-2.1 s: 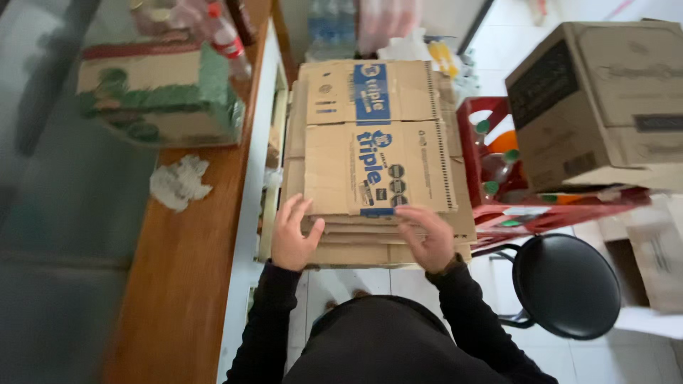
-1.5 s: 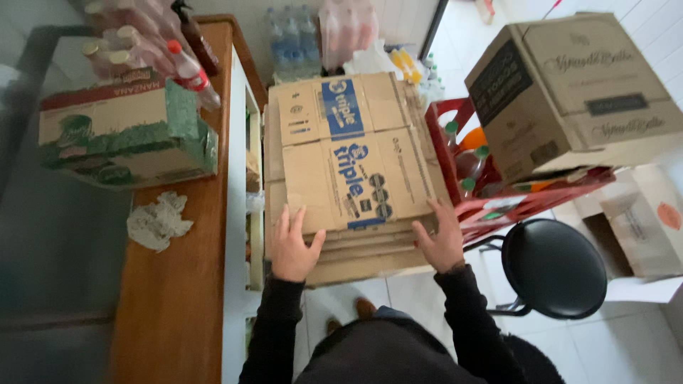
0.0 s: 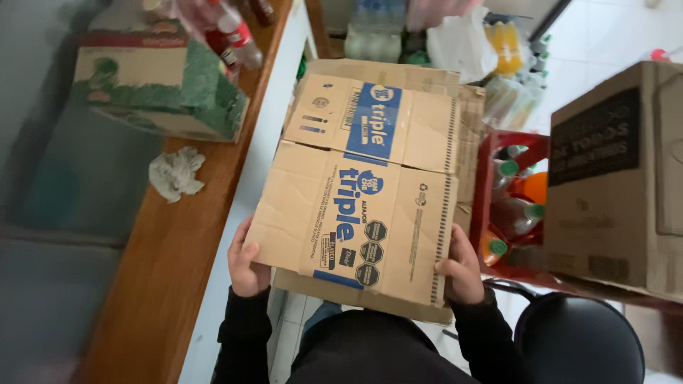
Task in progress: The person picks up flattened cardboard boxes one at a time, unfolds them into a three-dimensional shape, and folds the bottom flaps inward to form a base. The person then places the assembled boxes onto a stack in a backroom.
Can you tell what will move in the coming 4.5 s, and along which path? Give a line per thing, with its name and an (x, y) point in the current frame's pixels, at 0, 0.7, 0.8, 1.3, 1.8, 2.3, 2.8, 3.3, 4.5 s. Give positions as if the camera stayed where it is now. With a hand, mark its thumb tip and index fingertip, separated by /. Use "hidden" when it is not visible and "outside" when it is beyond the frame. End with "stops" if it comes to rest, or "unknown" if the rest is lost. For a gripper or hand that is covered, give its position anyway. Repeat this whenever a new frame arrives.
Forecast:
brown cardboard box with blue 'triple' print: (361, 183) (260, 235) (217, 252) outside outside outside outside outside outside
left hand: (257, 240)/(256, 211) (229, 314)/(203, 282) (198, 336)/(169, 307) outside outside outside outside outside outside
right hand: (439, 266)/(435, 220) (362, 312)/(348, 257) (333, 329)/(313, 279) (227, 376)/(214, 344) outside outside outside outside outside

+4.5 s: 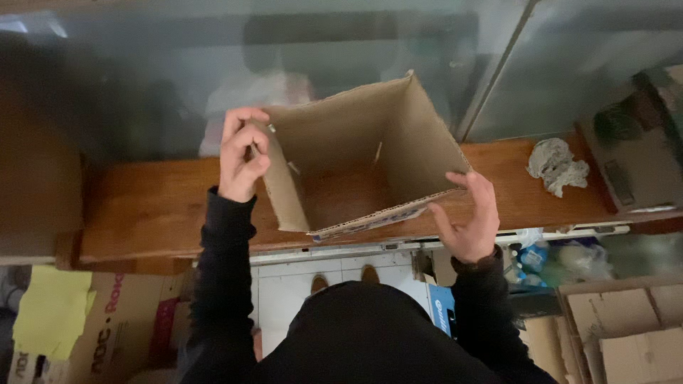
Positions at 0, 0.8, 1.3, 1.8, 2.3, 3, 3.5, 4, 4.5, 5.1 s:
brown cardboard box with blue 'triple' print: (361, 160) (355, 150) (353, 152) (364, 155) (368, 170) (376, 166) (374, 166) (384, 162) (385, 165) (380, 188)
left hand: (273, 155)/(263, 155) (288, 139)/(298, 106) (260, 140)/(274, 125) (287, 152)/(284, 107) (351, 192)/(322, 160) (355, 201)/(338, 186) (317, 182)/(320, 166) (326, 188)/(321, 161) (356, 222)/(370, 217) (368, 220)/(371, 197)
right hand: (428, 203)/(462, 174) (429, 190)/(435, 165) (389, 195)/(424, 151) (400, 181)/(424, 149) (421, 166)/(428, 161) (405, 204)/(418, 171) (401, 186)/(421, 145) (416, 131)/(438, 99) (422, 128)/(443, 96) (418, 147)/(434, 112)

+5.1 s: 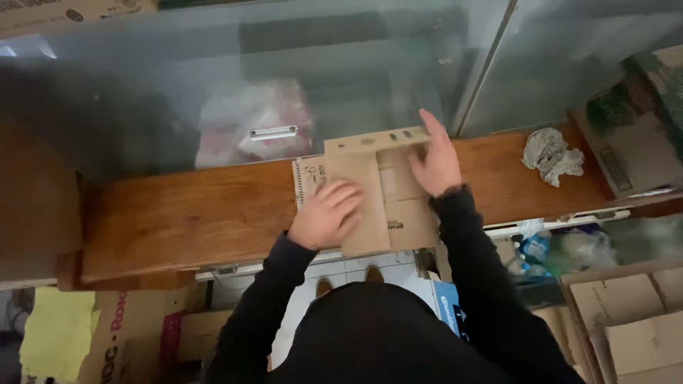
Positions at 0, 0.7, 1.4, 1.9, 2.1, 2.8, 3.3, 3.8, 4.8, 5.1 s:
brown cardboard box with blue 'triple' print: (376, 190) (376, 188) (375, 189) (375, 187) (374, 186) (381, 168) (380, 147) (353, 163) (353, 178) (351, 178)
left hand: (366, 222)/(367, 199) (377, 146)/(397, 132) (361, 156)/(369, 146) (366, 170)/(367, 164) (342, 151)/(343, 149) (355, 186)/(330, 155) (291, 214)/(309, 163) (292, 213)/(297, 190) (326, 204)/(315, 158) (300, 209)/(302, 158)
right hand: (410, 147)/(423, 111) (396, 160)/(414, 143) (430, 142)/(429, 132) (380, 157)/(398, 142) (390, 156)/(396, 143) (419, 181)/(426, 156) (439, 224)/(447, 177) (432, 207)/(417, 172) (398, 242)/(388, 200) (399, 202)/(392, 202)

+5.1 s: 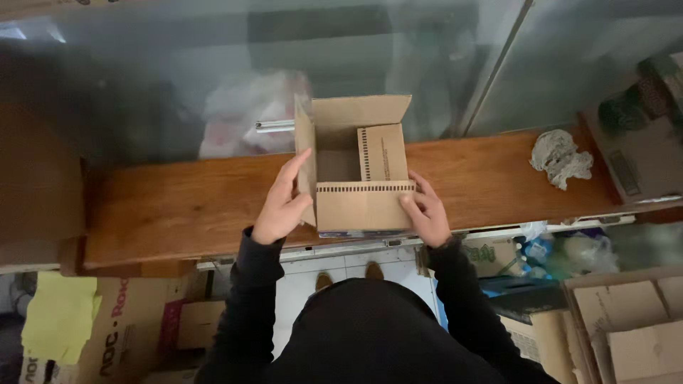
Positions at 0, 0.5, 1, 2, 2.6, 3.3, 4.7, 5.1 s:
left hand: (306, 200)/(310, 149) (328, 205)/(332, 150) (366, 211)/(359, 167) (337, 133)/(345, 90) (347, 106)/(361, 83) (355, 138)/(357, 138) (333, 175)/(318, 142) (333, 182)/(320, 146)
right hand: (405, 197)/(397, 197) (395, 199)/(412, 169) (393, 198)/(412, 165) (354, 159)/(371, 134) (359, 152)/(376, 127) (401, 133)/(396, 120) (391, 179)/(409, 145) (394, 178)/(407, 146)

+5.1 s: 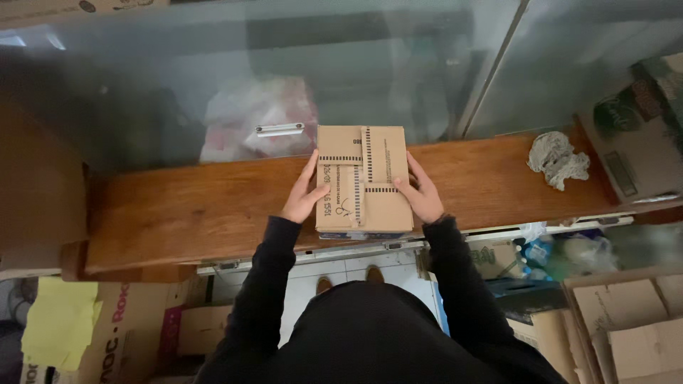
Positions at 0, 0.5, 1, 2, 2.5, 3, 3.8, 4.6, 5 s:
brown cardboard box with blue 'triple' print: (364, 180) (365, 181) (367, 181) (291, 287) outside outside outside outside outside
left hand: (331, 185)/(319, 150) (330, 191)/(317, 161) (324, 235)/(303, 214) (276, 371)/(253, 366) outside outside outside outside outside
right hand: (391, 180)/(404, 149) (403, 172)/(402, 157) (426, 140)/(416, 131) (311, 231)/(292, 235) (198, 346)/(178, 346) outside outside outside outside

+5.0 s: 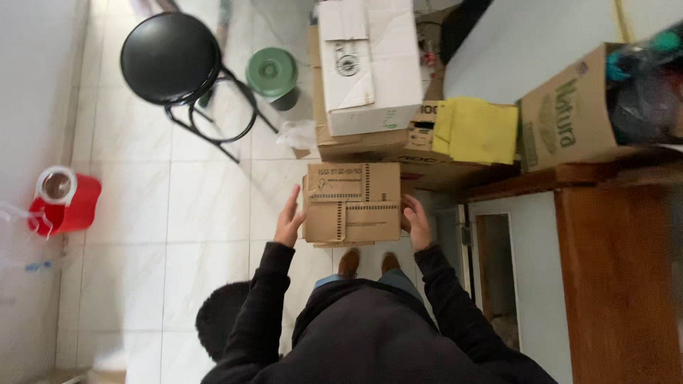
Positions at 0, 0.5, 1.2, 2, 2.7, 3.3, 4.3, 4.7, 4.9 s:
left hand: (305, 210)/(299, 185) (402, 221)/(421, 168) outside outside outside outside outside outside outside
right hand: (405, 203)/(405, 192) (513, 275)/(513, 251) outside outside outside outside outside outside outside

